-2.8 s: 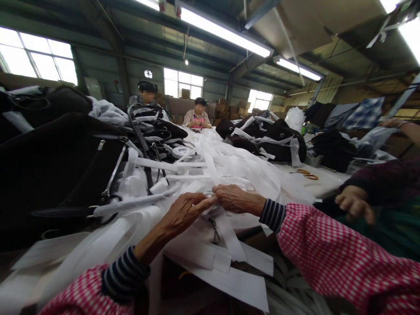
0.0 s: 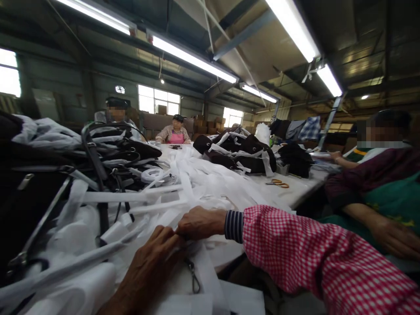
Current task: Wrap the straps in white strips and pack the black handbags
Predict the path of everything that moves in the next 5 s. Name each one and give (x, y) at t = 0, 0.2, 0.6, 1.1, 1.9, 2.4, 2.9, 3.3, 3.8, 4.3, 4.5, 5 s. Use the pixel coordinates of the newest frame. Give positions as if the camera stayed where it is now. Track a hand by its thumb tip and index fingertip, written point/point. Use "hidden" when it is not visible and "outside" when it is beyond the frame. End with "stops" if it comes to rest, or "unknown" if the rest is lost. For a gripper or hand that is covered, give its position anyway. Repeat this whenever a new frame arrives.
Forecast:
coiled white-wrapped strap with metal clasp: (182, 238) (181, 243) (182, 246) (179, 248) (183, 242) (187, 242) (187, 240) (188, 239) (191, 240) (191, 239) (191, 240) (193, 243)
left hand: (177, 251)/(184, 251) (178, 253)/(184, 250) (179, 254)/(183, 253) (178, 257)/(185, 246) (179, 252)/(184, 250) (180, 251)/(183, 253) (184, 244)/(183, 253) (180, 243)/(181, 252) (182, 238)/(184, 235) (187, 228)/(188, 224) (187, 229)/(187, 236) (193, 233)/(190, 238)
right hand: (184, 238)/(184, 241) (182, 241)/(183, 242) (187, 241)/(183, 246) (179, 247)/(186, 243) (187, 238)/(188, 240) (191, 237)/(198, 241) (187, 236)/(188, 242) (194, 229)/(191, 239) (200, 235)/(199, 243) (200, 237)/(192, 240) (202, 237)/(195, 243) (205, 236)/(196, 233)

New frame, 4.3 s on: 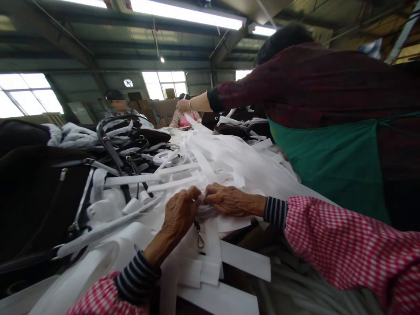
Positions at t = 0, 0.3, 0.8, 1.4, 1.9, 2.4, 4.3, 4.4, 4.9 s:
left hand: (198, 198)/(200, 194) (199, 199)/(200, 204) (205, 202)/(203, 206) (202, 205)/(203, 207) (202, 201)/(193, 211) (201, 202)/(198, 209) (195, 213)/(201, 216) (194, 214)/(200, 217) (195, 216)/(202, 213)

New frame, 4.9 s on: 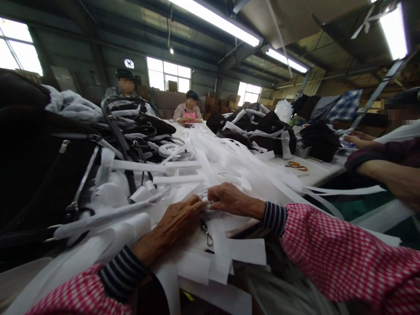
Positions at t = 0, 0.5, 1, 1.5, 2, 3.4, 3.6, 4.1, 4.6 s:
left hand: (199, 212)/(205, 211) (200, 217)/(204, 219) (199, 217)/(207, 214) (199, 213)/(209, 209) (202, 219)/(211, 215) (204, 219)/(214, 222) (202, 220)/(213, 224) (196, 220)/(213, 216) (198, 220)/(208, 219)
right hand: (212, 207)/(211, 205) (216, 222)/(212, 220) (217, 209)/(210, 209) (224, 211)/(213, 207) (225, 212)/(214, 212) (217, 206)/(209, 207) (215, 205)/(210, 209) (214, 205)/(212, 208) (218, 214)/(215, 218)

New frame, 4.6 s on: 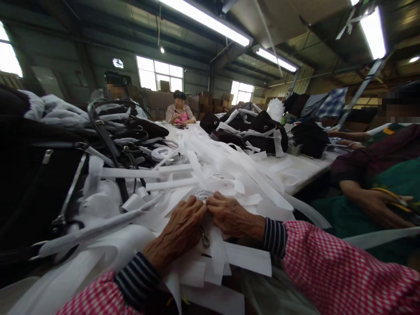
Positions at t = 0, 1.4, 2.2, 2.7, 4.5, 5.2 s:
coiled white-wrapped strap with metal clasp: (205, 202) (204, 202) (206, 202) (206, 205) (204, 188) hidden
left hand: (193, 225)/(203, 223) (195, 222)/(208, 218) (204, 203)/(198, 192) (204, 208)/(200, 193) (162, 219)/(166, 207) (162, 219)/(166, 210)
right hand: (212, 217)/(210, 221) (218, 220)/(205, 215) (212, 200)/(215, 196) (210, 207)/(211, 202) (207, 183)/(214, 188) (167, 143)/(169, 146)

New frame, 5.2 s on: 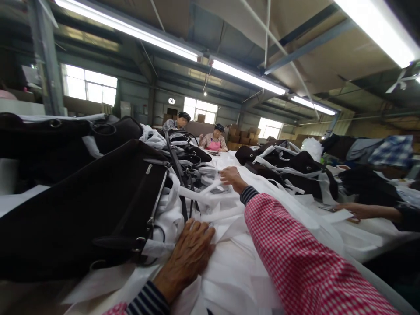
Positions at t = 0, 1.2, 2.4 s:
left hand: (209, 244)/(215, 235) outside unknown
right hand: (219, 170)/(220, 172) outside outside/(56, 303)

